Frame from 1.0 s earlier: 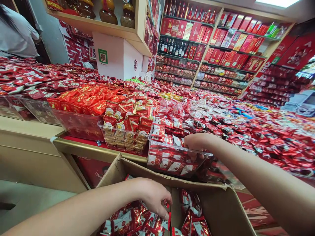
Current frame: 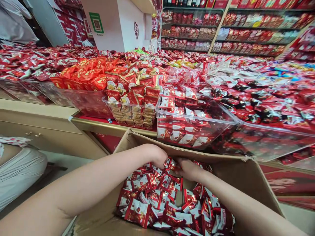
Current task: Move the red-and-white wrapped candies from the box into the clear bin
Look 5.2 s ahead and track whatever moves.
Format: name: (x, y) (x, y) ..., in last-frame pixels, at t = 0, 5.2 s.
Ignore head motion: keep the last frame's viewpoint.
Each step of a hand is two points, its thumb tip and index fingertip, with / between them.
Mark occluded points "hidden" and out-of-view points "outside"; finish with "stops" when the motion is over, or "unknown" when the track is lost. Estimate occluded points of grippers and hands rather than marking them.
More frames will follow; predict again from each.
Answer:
right hand: (179, 175)/(176, 164) (179, 113)/(175, 107)

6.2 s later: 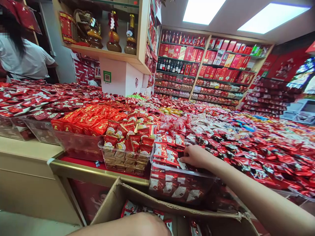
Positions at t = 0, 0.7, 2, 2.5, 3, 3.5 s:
red-and-white wrapped candy: hidden hidden outside (163, 235) (190, 218) (215, 174)
left hand: outside outside outside outside (193, 230)/(196, 216) (191, 186)/(197, 188)
right hand: (181, 159)/(186, 162) (186, 168)/(183, 163) outside outside unknown

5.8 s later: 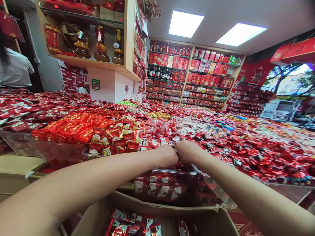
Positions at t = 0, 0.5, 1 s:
left hand: (173, 164)/(174, 164) (173, 165)/(172, 165) (159, 158)/(158, 156)

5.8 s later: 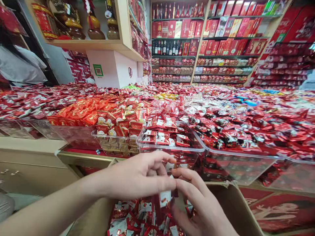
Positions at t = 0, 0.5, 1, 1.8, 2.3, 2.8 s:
red-and-white wrapped candy: (165, 197) (172, 174) (170, 137) (168, 138) (170, 140) (170, 140)
left hand: (171, 177)/(177, 164) (168, 173)/(162, 163) (162, 144)/(160, 139) (160, 136)/(156, 137) (173, 193)/(173, 192) (160, 223)/(159, 209)
right hand: (181, 199)/(168, 181) (169, 195)/(169, 184) (173, 133)/(173, 133) (168, 138)/(171, 136) unknown

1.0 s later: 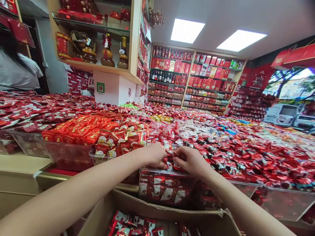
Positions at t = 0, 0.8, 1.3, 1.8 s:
left hand: (165, 169)/(162, 163) (164, 160)/(160, 161) (176, 226)/(176, 226) outside
right hand: (175, 157)/(175, 158) (171, 162)/(173, 160) unknown

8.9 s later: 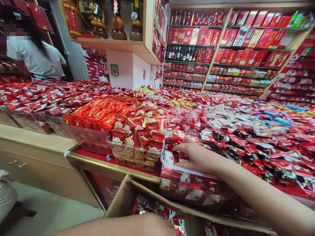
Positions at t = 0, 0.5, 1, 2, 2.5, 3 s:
right hand: (173, 167)/(171, 154) (174, 161)/(170, 152) (175, 159)/(175, 156) (184, 154)/(188, 155) (188, 149)/(193, 150) (185, 166)/(190, 165)

